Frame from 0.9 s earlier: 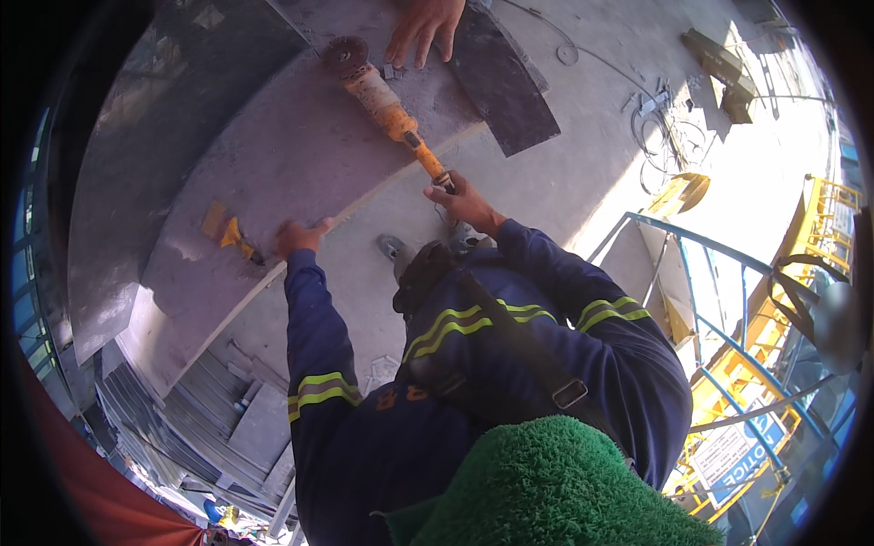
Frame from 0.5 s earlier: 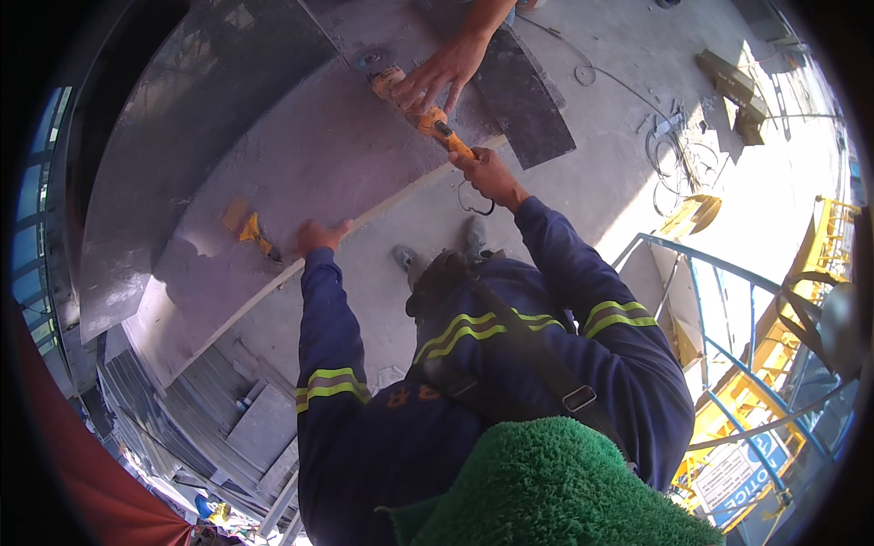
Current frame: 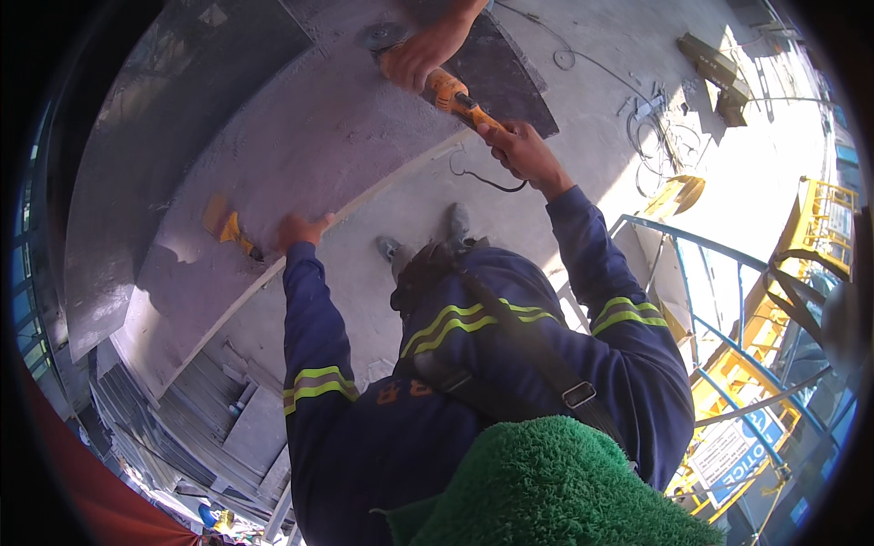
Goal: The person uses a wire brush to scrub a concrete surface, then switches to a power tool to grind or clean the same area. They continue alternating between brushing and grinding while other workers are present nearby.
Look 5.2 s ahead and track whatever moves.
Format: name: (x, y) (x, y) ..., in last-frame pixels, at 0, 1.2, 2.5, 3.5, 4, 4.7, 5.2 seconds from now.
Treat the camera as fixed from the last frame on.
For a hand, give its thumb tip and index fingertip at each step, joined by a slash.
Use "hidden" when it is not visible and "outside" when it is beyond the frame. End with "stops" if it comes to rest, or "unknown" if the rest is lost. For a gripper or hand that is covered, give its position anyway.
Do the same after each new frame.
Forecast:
left hand: (330, 217)/(297, 223) (331, 222)/(294, 227) (339, 219)/(311, 229) (335, 221)/(293, 223) (341, 221)/(296, 221) (322, 231)/(281, 211) (327, 233)/(284, 210)
right hand: (483, 126)/(493, 148) outside outside (464, 85)/(497, 54) (462, 78)/(492, 51) unknown

